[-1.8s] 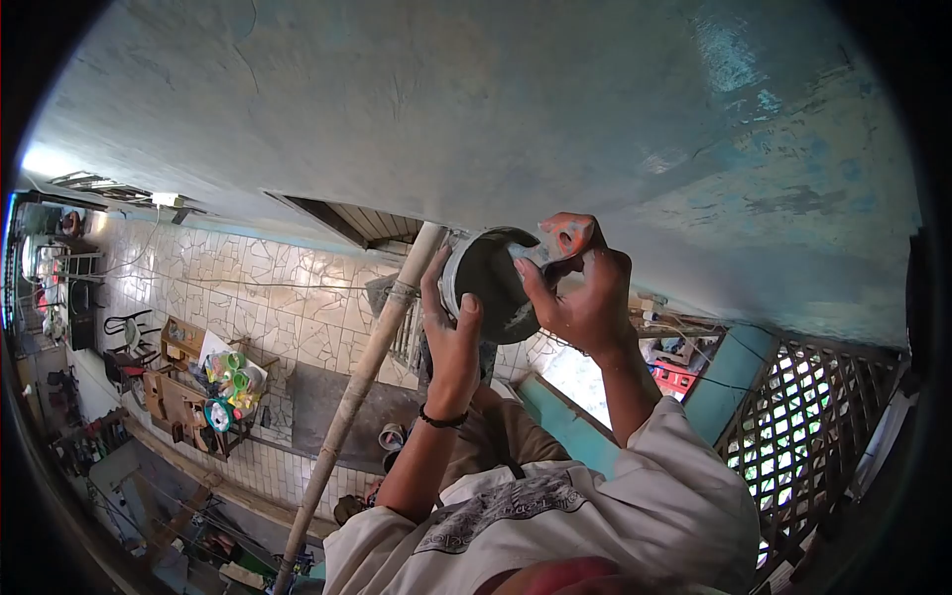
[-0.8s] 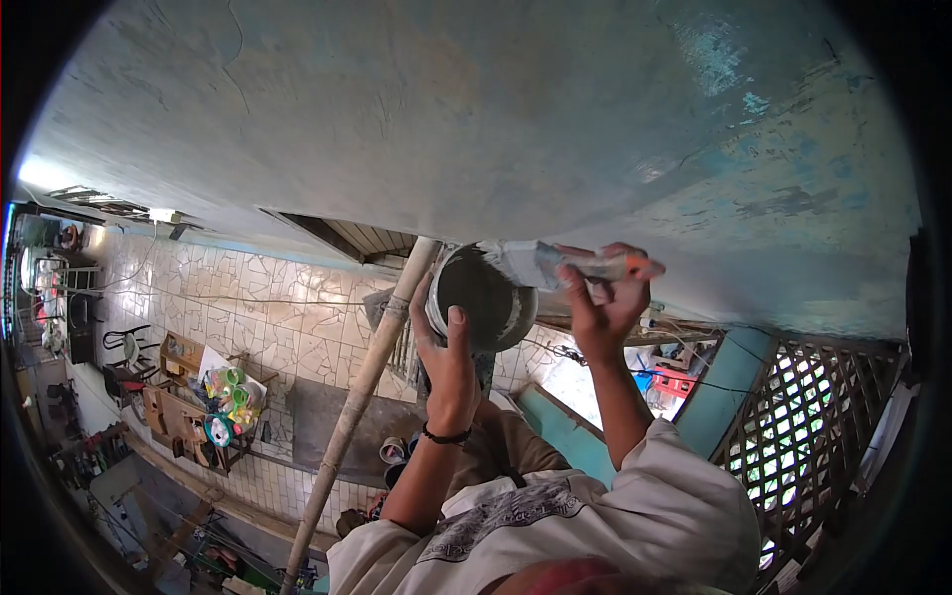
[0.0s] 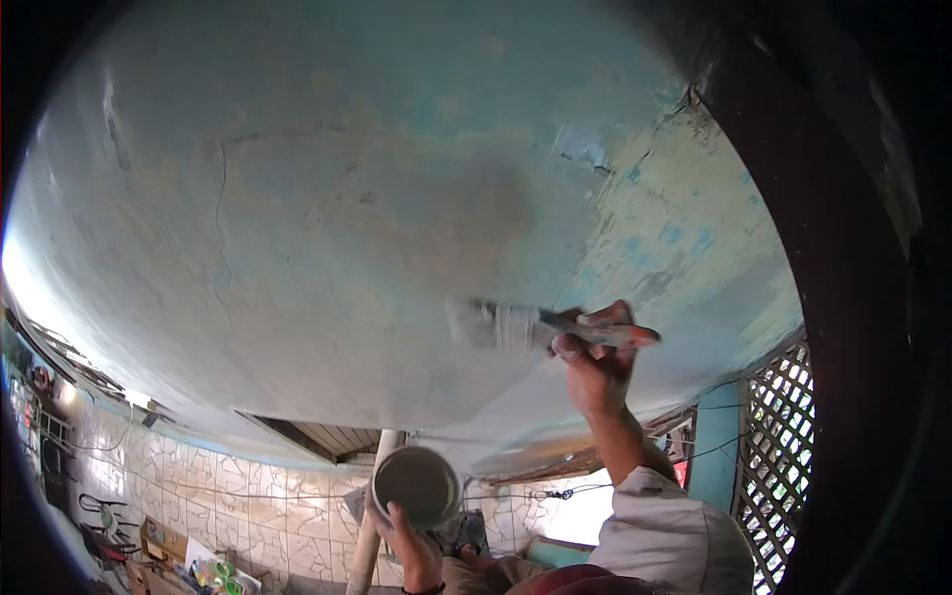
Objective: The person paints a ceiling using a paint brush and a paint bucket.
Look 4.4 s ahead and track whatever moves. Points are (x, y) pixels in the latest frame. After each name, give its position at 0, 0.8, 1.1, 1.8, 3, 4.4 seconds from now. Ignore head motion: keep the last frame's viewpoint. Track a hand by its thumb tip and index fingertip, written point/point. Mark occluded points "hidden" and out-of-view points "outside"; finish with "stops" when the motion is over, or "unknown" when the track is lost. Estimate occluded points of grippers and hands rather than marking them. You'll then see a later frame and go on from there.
small round paint bucket: (416, 488) hidden hidden hidden hidden (410, 532)
paint brush with orange handle: (544, 329) (664, 48) (618, 121) (664, 97) (603, 254) (641, 214)
right hand: (557, 344)/(591, 321) (648, 42)/(655, 24) (601, 171)/(609, 163) (638, 100)/(659, 124) (582, 295)/(606, 311) (627, 242)/(648, 231)

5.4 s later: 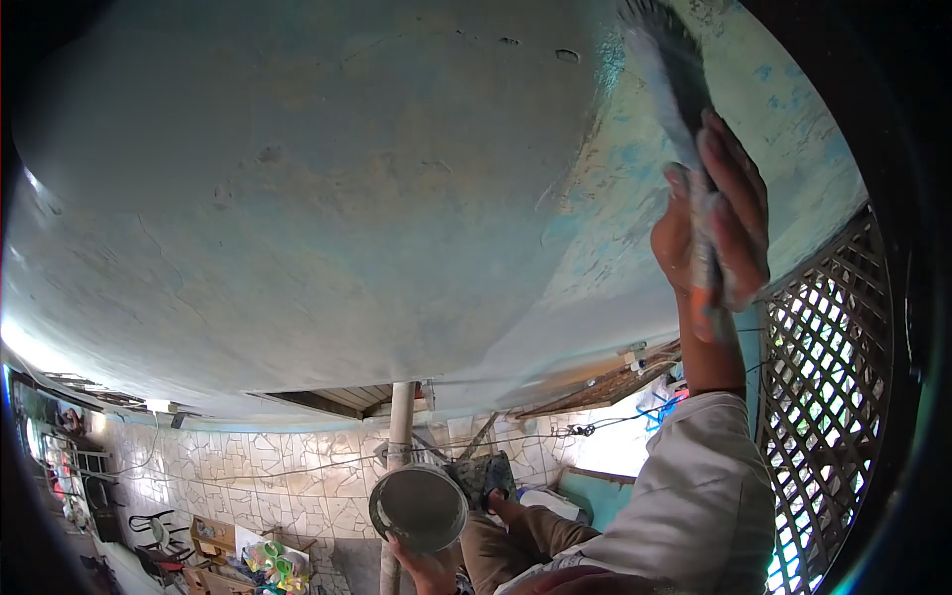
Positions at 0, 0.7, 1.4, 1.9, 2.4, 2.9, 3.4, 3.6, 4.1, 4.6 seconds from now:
small round paint bucket: (418, 507) (426, 506) (430, 492) (428, 488) (434, 481) (427, 477) (443, 439) (445, 433) (447, 432) (433, 435)
paint brush with orange handle: (689, 141) (568, 261) (562, 261) (536, 339) (625, 217) (531, 317) (500, 352) (494, 361) (482, 379) (473, 385)
left hand: (379, 532)/(392, 503) (391, 534)/(401, 499) (396, 516)/(405, 484) (403, 511)/(402, 485) (401, 502)/(411, 475) (396, 496)/(404, 473) (422, 449)/(429, 434) (427, 443)/(432, 430) (429, 441)/(436, 428) (418, 445)/(421, 430)
right hand: (678, 175)/(719, 179) (567, 279)/(582, 285) (550, 331)/(560, 304) (539, 375)/(542, 356) (601, 289)/(616, 249) (517, 349)/(517, 349) (493, 383)/(492, 374) (487, 387)/(488, 380) (482, 398)/(483, 393) (475, 390)/(476, 391)

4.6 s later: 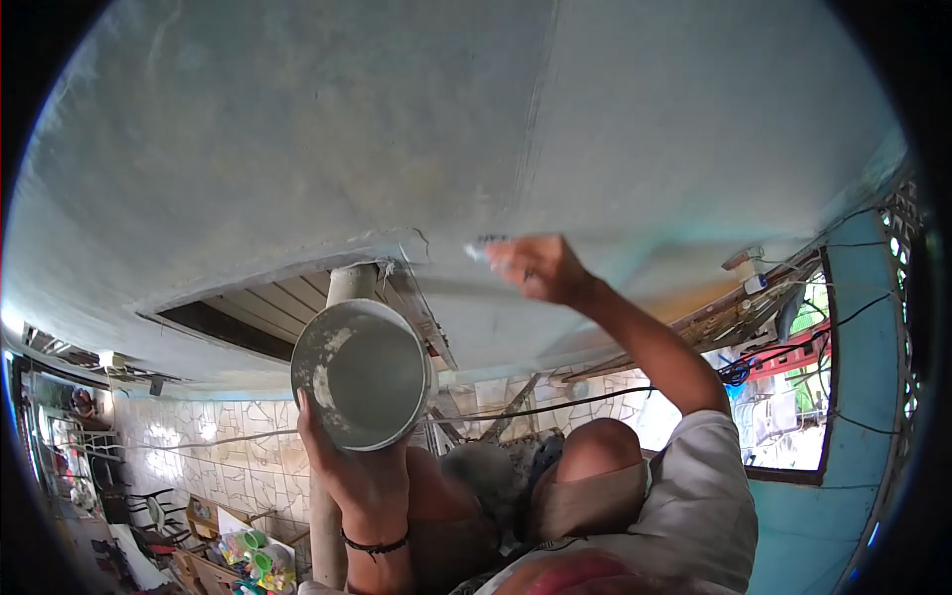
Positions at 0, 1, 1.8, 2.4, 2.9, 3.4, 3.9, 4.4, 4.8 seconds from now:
small round paint bucket: (363, 375) (340, 395) (339, 394) (337, 396) (374, 384) (411, 343) (440, 337) (435, 336) (427, 336)
paint brush with orange handle: (497, 251) (481, 305) (515, 238) (516, 270) (523, 252) (521, 26) (503, 184) (513, 176) (531, 189)
left hand: (298, 398)/(333, 356) (276, 425)/(308, 374) (286, 418)/(304, 375) (296, 425)/(301, 378) (309, 400)/(364, 358) (338, 335)/(408, 299) (375, 315)/(444, 293) (365, 320)/(440, 297) (349, 322)/(433, 289)
right hand: (503, 270)/(505, 267) (490, 322)/(487, 314) (519, 248)/(523, 239) (509, 277)/(525, 271) (521, 262)/(552, 254) (520, 16)/outside (484, 201)/(526, 85) (502, 186)/(555, 88) (502, 206)/(580, 109)

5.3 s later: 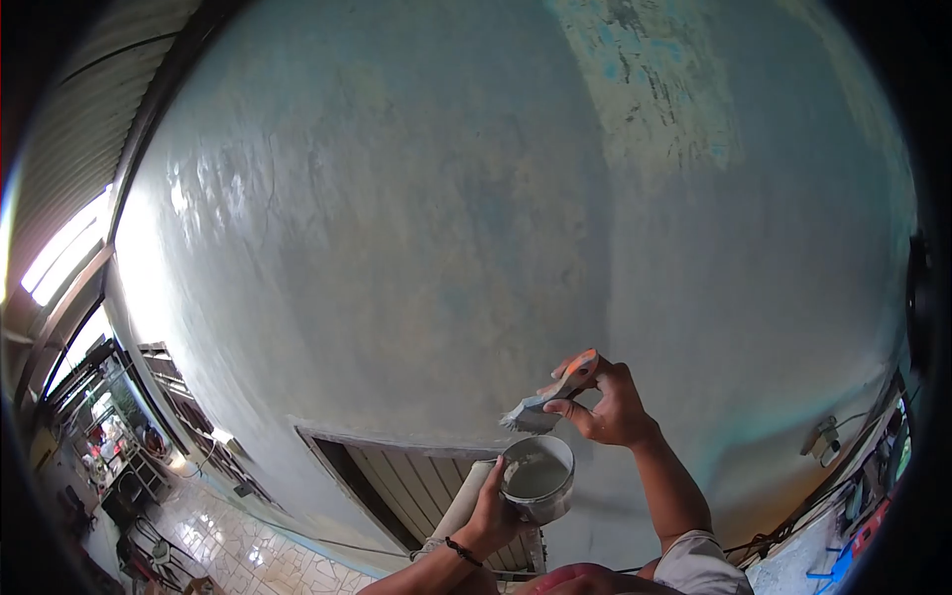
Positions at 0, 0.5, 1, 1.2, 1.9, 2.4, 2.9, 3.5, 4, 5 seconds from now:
paint brush with orange handle: (550, 397) (539, 414) (544, 407) (549, 403) (555, 402) (552, 412) (530, 440) (535, 435) (533, 436) (527, 440)
right hand: (547, 408)/(563, 379) (540, 419)/(551, 402) (543, 414)/(556, 397) (547, 412)/(561, 392) (550, 415)/(565, 387) (549, 419)/(553, 390) (524, 452)/(522, 424) (529, 447)/(534, 423) (527, 446)/(531, 421) (527, 449)/(522, 435)

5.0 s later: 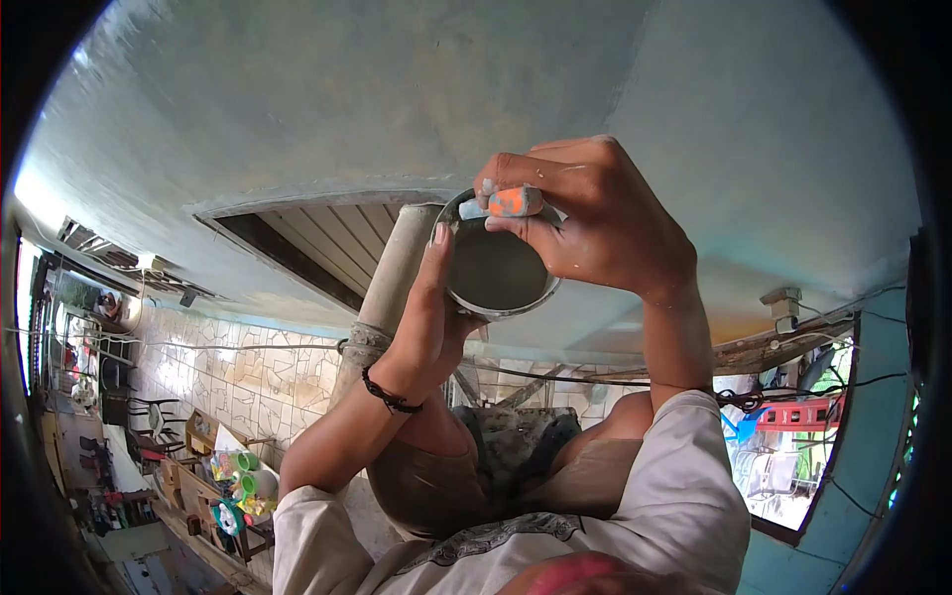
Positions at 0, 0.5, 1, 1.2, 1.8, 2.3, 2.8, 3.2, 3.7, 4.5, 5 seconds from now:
small round paint bucket: (498, 259) (491, 256) (467, 246) (465, 243) (474, 248) (481, 253) (481, 251) (485, 252) (463, 246) (450, 238) (452, 240)
paint brush with orange handle: (504, 205) (526, 165) (515, 155) (507, 172) (488, 187) (519, 167) (520, 161) (521, 164) (517, 153) (506, 152) (498, 161)
left hand: (441, 227)/(481, 221) (430, 224)/(479, 224) (406, 223)/(454, 216) (405, 223)/(453, 218) (419, 226)/(455, 218) (428, 224)/(464, 219) (426, 222)/(465, 222) (430, 223)/(465, 220) (408, 223)/(449, 218) (391, 222)/(438, 215) (392, 221)/(439, 214)
right hand: (501, 221)/(497, 196) (514, 167)/(538, 132) (530, 125)/(544, 102) (499, 175)/(524, 129) (476, 201)/(493, 160) (506, 165)/(533, 126) (509, 153)/(531, 119) (506, 171)/(530, 120) (527, 122)/(540, 109) (506, 143)/(517, 125) (478, 182)/(495, 148)

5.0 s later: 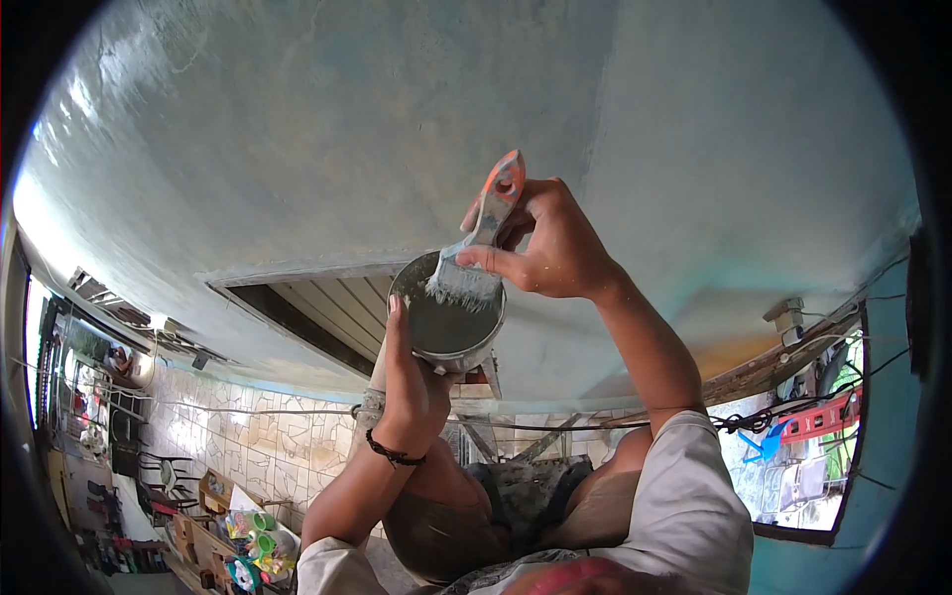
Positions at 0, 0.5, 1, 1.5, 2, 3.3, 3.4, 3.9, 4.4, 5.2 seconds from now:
small round paint bucket: (448, 311) (448, 311) (438, 309) (445, 284) (466, 96) hidden hidden hidden hidden hidden
paint brush with orange handle: (479, 239) (483, 230) (481, 210) (485, 177) outside hidden hidden hidden hidden hidden
left hand: (392, 299)/(435, 287) (393, 301)/(433, 289) (376, 301)/(419, 281) (370, 272)/(420, 253) (327, 66)/(437, 83) unknown
right hand: (463, 260)/(476, 228) (472, 243)/(484, 213) (486, 184)/(500, 168) (501, 152)/(520, 140) outside unknown

